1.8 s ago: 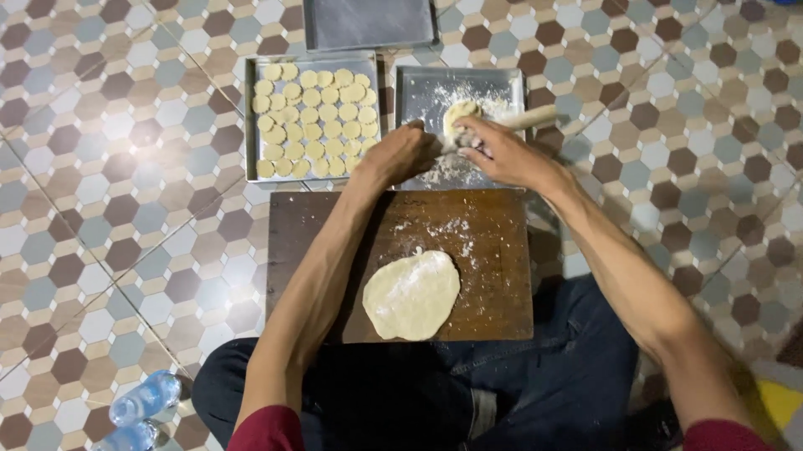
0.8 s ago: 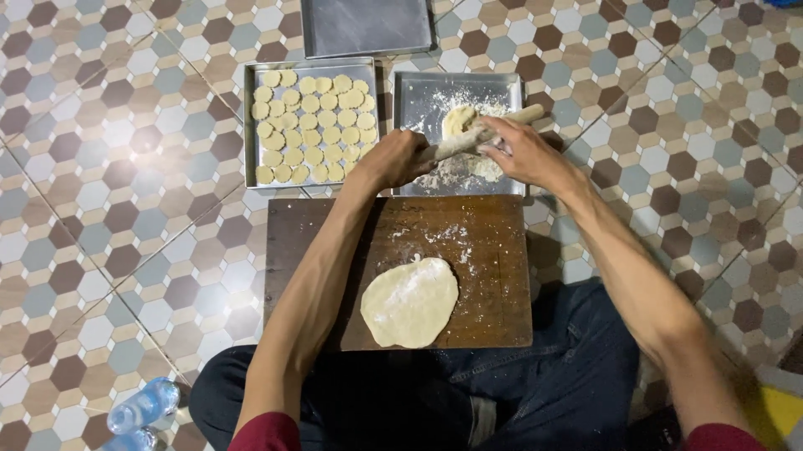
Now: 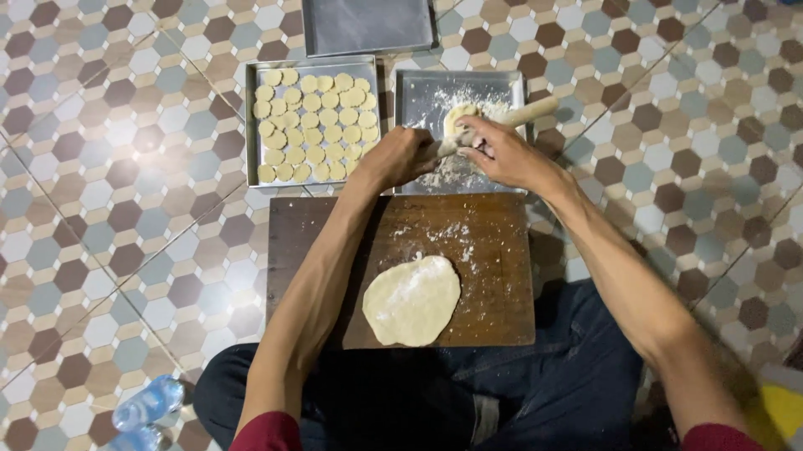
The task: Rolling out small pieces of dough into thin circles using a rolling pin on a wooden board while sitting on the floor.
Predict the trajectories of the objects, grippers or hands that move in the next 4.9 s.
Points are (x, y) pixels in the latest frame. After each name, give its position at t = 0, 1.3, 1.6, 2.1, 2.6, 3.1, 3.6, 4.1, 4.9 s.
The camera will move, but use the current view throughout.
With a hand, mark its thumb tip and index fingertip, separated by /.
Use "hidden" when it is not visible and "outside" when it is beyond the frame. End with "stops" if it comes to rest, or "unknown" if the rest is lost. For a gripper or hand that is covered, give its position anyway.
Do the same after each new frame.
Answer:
small metal ring cutter: (467, 139) (497, 122) (485, 128) (489, 124) (472, 129) (474, 132) (486, 125) (466, 133) (457, 130)
left hand: (434, 165)/(433, 149) (435, 165)/(416, 170) (436, 159)/(427, 144) (437, 152)/(419, 161) (437, 150)/(427, 142) (437, 146)/(431, 144) (432, 143)/(426, 149) (428, 136)/(425, 149) (434, 148)/(425, 144)
right hand: (464, 151)/(453, 123) (492, 132)/(489, 99) (479, 143)/(475, 112) (484, 140)/(481, 111) (473, 140)/(457, 106) (470, 149)/(462, 121) (486, 139)/(481, 111) (463, 147)/(450, 117) (458, 142)/(445, 118)

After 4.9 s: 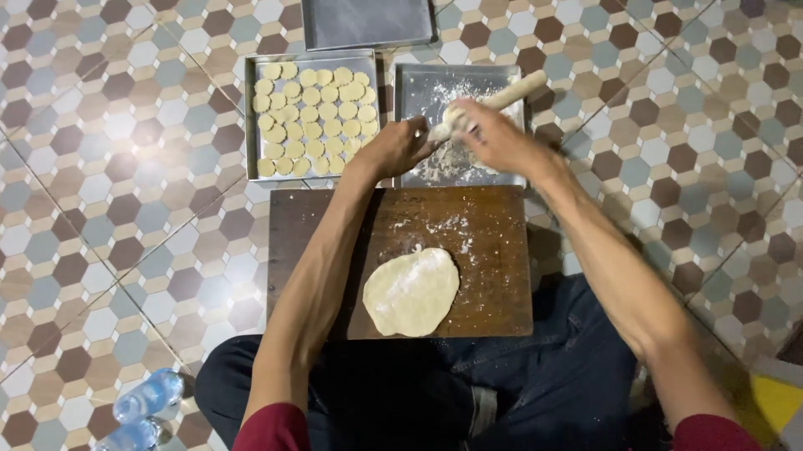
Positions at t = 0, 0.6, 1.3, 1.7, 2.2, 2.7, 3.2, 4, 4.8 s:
wooden rolling pin: (442, 133) (426, 137) (422, 131) (432, 130) (438, 136) (439, 132) (449, 128) (451, 123) (494, 113)
small metal ring cutter: (458, 123) (515, 103) (550, 128) (563, 181) hidden hidden hidden hidden (562, 180)
left hand: (435, 141)/(426, 138) (423, 150)/(419, 130) (424, 148)/(415, 129) (437, 135)/(415, 133) (436, 142)/(423, 136) (436, 141)/(420, 136) (435, 136)/(433, 125) (441, 131)/(436, 119) (432, 119)/(421, 128)
right hand: (459, 135)/(445, 111) (510, 114)/(515, 76) (564, 116)/(543, 126) (550, 185)/(569, 169) (557, 131)/(563, 117) (483, 132)/(474, 117) (489, 126)/(474, 111) (486, 125)/(476, 112) (510, 137)/(512, 126)

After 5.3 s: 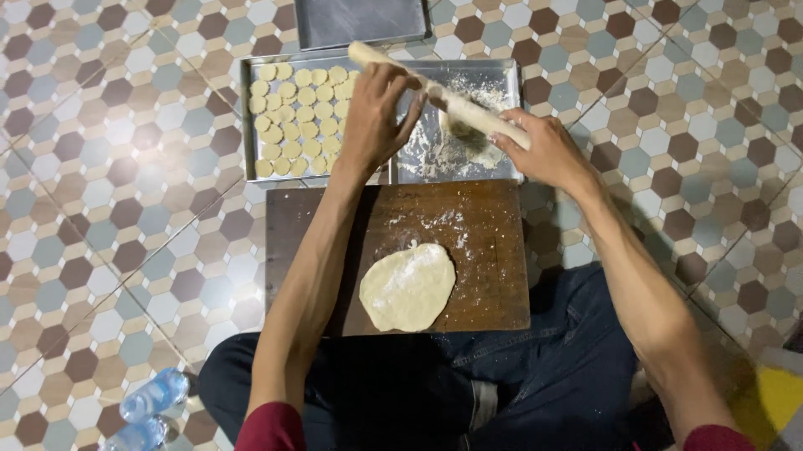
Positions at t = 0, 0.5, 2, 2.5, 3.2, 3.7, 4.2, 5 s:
wooden rolling pin: (467, 111) (419, 216) (397, 240) (399, 233) (396, 280) (394, 277) (384, 201) (392, 268)
flattened dough sheet: (408, 288) (408, 288) (408, 288) (409, 266) (407, 260) (403, 264) (402, 250) (407, 277)
left hand: (424, 91)/(418, 88) (366, 233)/(362, 213) (381, 177)/(369, 182) (386, 171)/(369, 176) (393, 257)/(347, 217) (377, 246)/(335, 201) (339, 96)/(322, 90) (357, 220)/(341, 197)
right hand: (502, 141)/(496, 118) (467, 238)/(465, 215) (446, 203)/(450, 207) (428, 188)/(457, 139) (430, 290)/(454, 229) (432, 268)/(453, 210) (410, 118)/(448, 61) (422, 260)/(443, 191)

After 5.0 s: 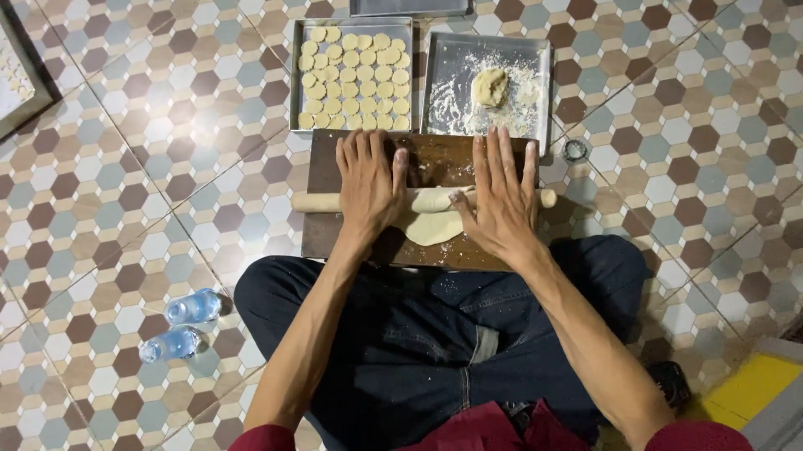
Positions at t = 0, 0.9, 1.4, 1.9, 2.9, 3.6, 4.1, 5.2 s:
wooden rolling pin: (424, 200) (421, 182) (420, 194) (427, 179) (430, 128) (416, 181) (409, 219) (415, 185)
flattened dough sheet: (434, 217) (423, 178) (440, 204) (430, 209) (440, 203) (431, 199) (433, 209) (432, 209)
left hand: (402, 150)/(387, 136) (381, 125)/(394, 124) (430, 209)/(426, 209) (423, 237)/(417, 236) (439, 228)/(432, 191) (410, 111)/(394, 111) (415, 187)/(379, 143) (408, 113)/(383, 75)
right hand: (452, 193)/(477, 138) (456, 146)/(477, 102) (487, 199)/(485, 180) (480, 198)/(485, 173) (483, 146)/(483, 134) (478, 127)/(496, 113) (462, 198)/(493, 155) (472, 107)/(508, 62)

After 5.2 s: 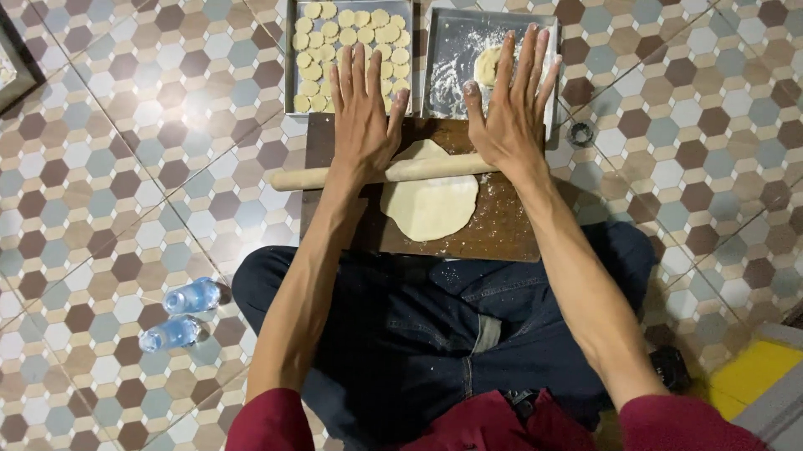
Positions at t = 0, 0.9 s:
wooden rolling pin: (412, 169) (412, 224)
left hand: (403, 92)/(375, 50) (415, 214)/(380, 164)
right hand: (472, 85)/(512, 34) (471, 216)/(494, 165)

